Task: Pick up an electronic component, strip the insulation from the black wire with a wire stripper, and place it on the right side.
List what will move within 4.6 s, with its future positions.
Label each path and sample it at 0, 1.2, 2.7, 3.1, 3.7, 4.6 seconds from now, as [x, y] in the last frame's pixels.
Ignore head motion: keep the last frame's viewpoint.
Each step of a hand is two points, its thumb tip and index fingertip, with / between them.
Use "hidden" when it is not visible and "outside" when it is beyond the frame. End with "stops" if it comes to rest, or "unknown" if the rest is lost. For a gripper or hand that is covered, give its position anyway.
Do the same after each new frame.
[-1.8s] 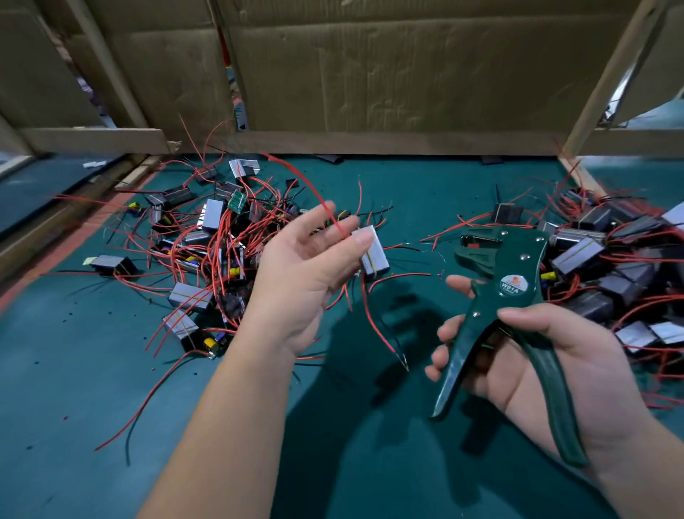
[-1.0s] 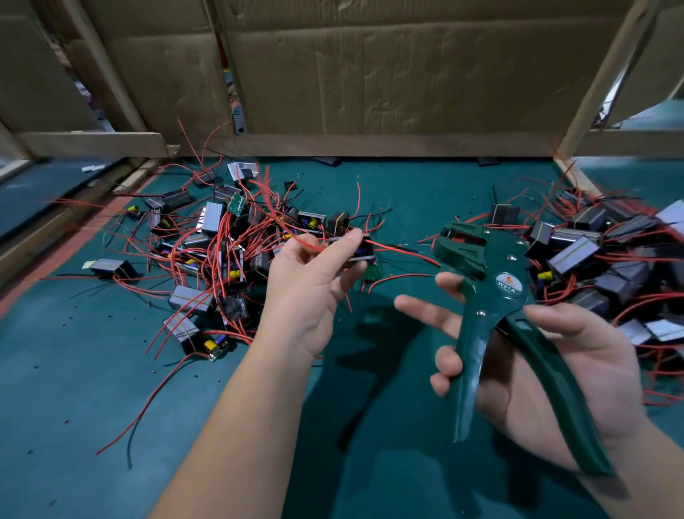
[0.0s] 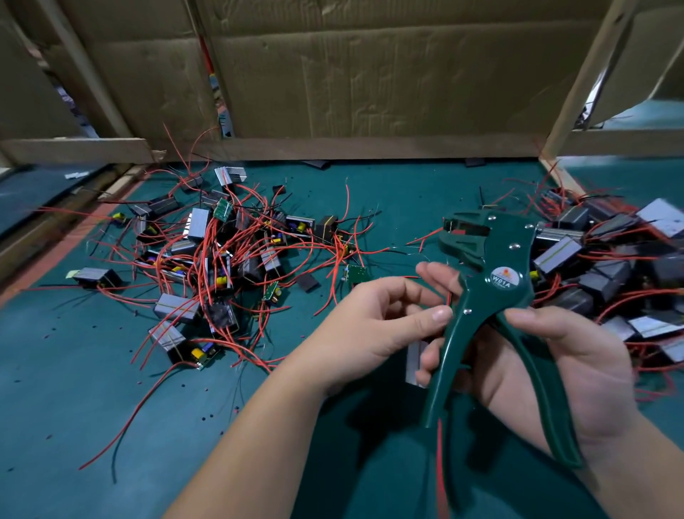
green wire stripper: [494, 297] [516, 286] hidden [477, 316] [482, 310] [489, 302]
small grey box component with red and black wires: [417, 362] [352, 336] hidden hidden hidden [358, 306]
left hand: [448, 314]/[443, 314] [398, 263]/[410, 297] [377, 264]/[382, 272] [389, 270]/[388, 287] unknown
right hand: [515, 319]/[416, 268] [544, 299]/[442, 259] unknown

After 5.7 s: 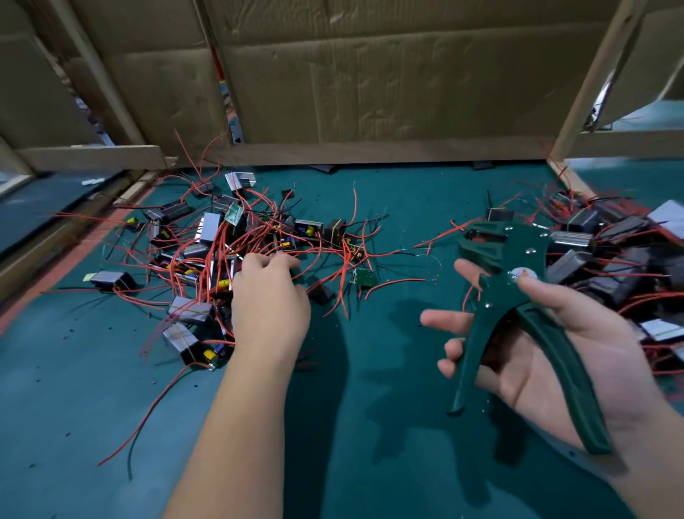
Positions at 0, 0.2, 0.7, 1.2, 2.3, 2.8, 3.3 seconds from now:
green wire stripper: [510, 297] [500, 303] [496, 303] [506, 299] [512, 295] [501, 304] [529, 289]
small grey box component with red and black wires: [279, 262] [279, 261] [280, 220] [369, 256] [409, 358] [411, 359] [421, 376]
left hand: [291, 281]/[290, 255] [300, 286]/[300, 259] [266, 220]/[258, 218] [359, 225]/[388, 231] [422, 311]/[392, 292] [430, 338]/[397, 345] [453, 330]/[419, 336]
right hand: [531, 284]/[450, 260] [523, 298]/[438, 267] [527, 317]/[432, 272] [546, 317]/[442, 261] [546, 310]/[431, 277] [509, 319]/[417, 300] [538, 289]/[453, 269]

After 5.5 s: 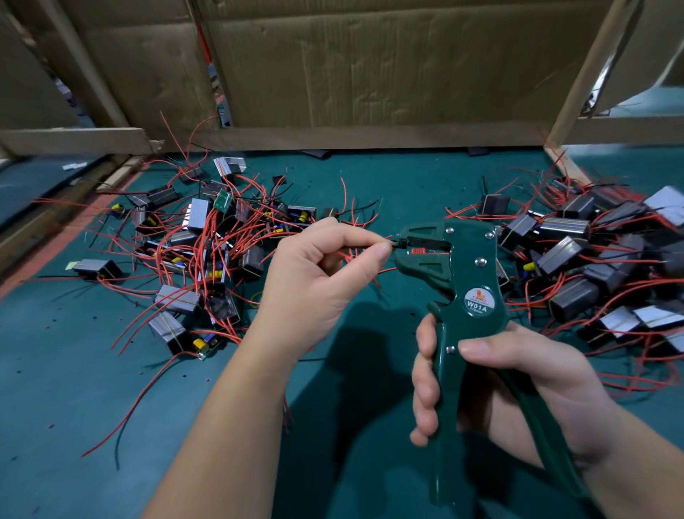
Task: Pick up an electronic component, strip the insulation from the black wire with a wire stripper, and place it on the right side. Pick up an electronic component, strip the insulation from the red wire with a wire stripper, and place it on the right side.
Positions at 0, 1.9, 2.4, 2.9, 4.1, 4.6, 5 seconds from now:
green wire stripper: [472, 319] hidden hidden hidden [448, 316] [521, 291] [571, 274]
small grey box component with red and black wires: hidden hidden hidden hidden [360, 295] [494, 271] [494, 271]

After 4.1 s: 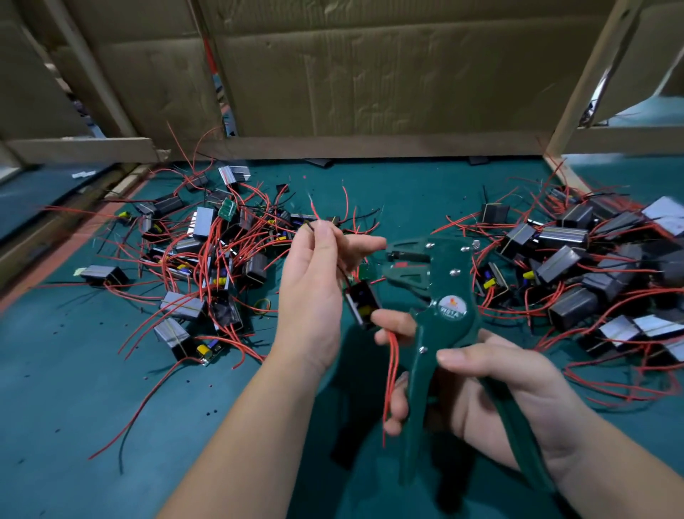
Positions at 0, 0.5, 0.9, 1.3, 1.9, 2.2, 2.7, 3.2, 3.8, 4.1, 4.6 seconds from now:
green wire stripper: [446, 324] [518, 300] [567, 283] [611, 268] [582, 276] [554, 282] [567, 283] [562, 287] [558, 289] [554, 289] [565, 292]
small grey box component with red and black wires: [361, 303] [493, 279] [493, 279] [493, 279] [493, 279] [493, 279] [493, 279] [493, 279] [493, 279] [493, 279] hidden
small grey box component with red and black wires: hidden hidden hidden hidden [267, 266] [263, 252] [263, 231] [242, 235] [269, 203] [283, 187] [377, 227]
left hand: [323, 220]/[345, 236] [260, 235]/[283, 255] [266, 283]/[272, 241] [267, 273]/[254, 247] [270, 272]/[266, 231] [274, 252]/[243, 228] [273, 248]/[258, 188] [259, 220]/[221, 187] [292, 265]/[284, 203] [309, 205]/[252, 138] [372, 189]/[372, 209]

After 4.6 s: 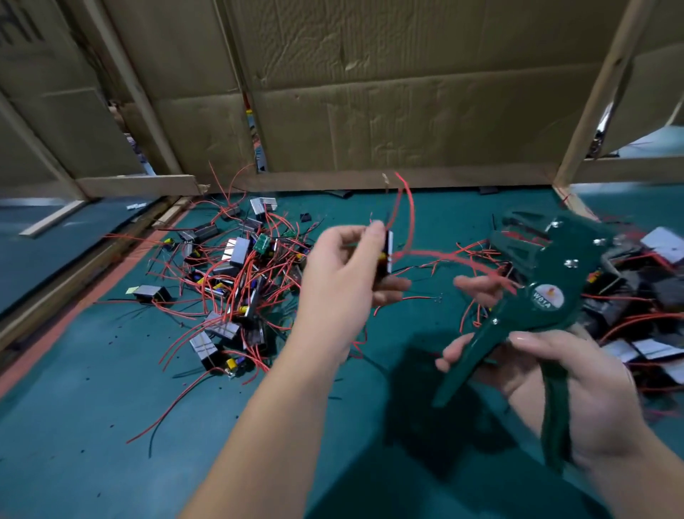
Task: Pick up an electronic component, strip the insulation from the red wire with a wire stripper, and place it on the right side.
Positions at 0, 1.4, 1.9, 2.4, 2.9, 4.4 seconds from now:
green wire stripper: [537, 311] [523, 308] [519, 303] [518, 304] [518, 297] [519, 298]
small grey box component with red and black wires: [382, 255] [463, 330] [480, 308] [454, 321] [426, 301] [391, 318]
left hand: [377, 223]/[378, 239] [349, 261]/[340, 211] [382, 282]/[367, 255] [451, 306]/[456, 297] [402, 312]/[425, 297] [404, 279]/[423, 277]
right hand: [504, 352]/[468, 295] [515, 343]/[448, 298] [486, 321]/[499, 314] [527, 327]/[444, 280] [521, 318]/[450, 275] [510, 290]/[445, 271]

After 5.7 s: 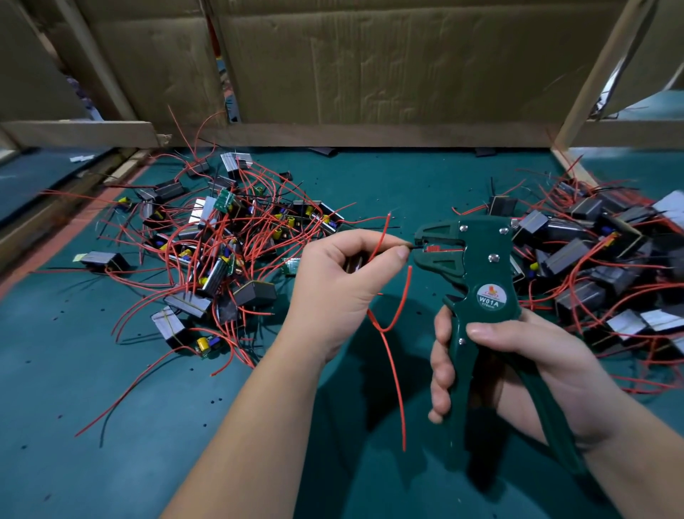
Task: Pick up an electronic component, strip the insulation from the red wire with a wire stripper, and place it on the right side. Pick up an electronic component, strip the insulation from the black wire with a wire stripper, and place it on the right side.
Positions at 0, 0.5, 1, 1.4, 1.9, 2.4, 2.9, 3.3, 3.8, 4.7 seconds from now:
green wire stripper: [484, 314] [495, 302] [477, 312] [479, 315] [478, 321] [481, 323] [487, 298] [496, 292] [556, 265] [516, 286]
small grey box component with red and black wires: hidden [384, 292] hidden hidden hidden hidden hidden [408, 275] hidden hidden
left hand: [407, 250]/[410, 250] [392, 222]/[416, 258] [392, 238]/[385, 274] [386, 241]/[377, 273] [389, 243]/[379, 277] [391, 241]/[379, 277] [377, 231]/[384, 277] [345, 208]/[431, 253] [351, 269]/[343, 244] [303, 267]/[318, 211]
right hand: [478, 351]/[434, 341] [485, 274]/[458, 323] [490, 325]/[426, 332] [469, 329]/[428, 336] [462, 319]/[427, 348] [468, 309]/[434, 355] [488, 277]/[442, 318] [524, 280]/[418, 295] [545, 257]/[502, 228] [535, 310]/[448, 257]

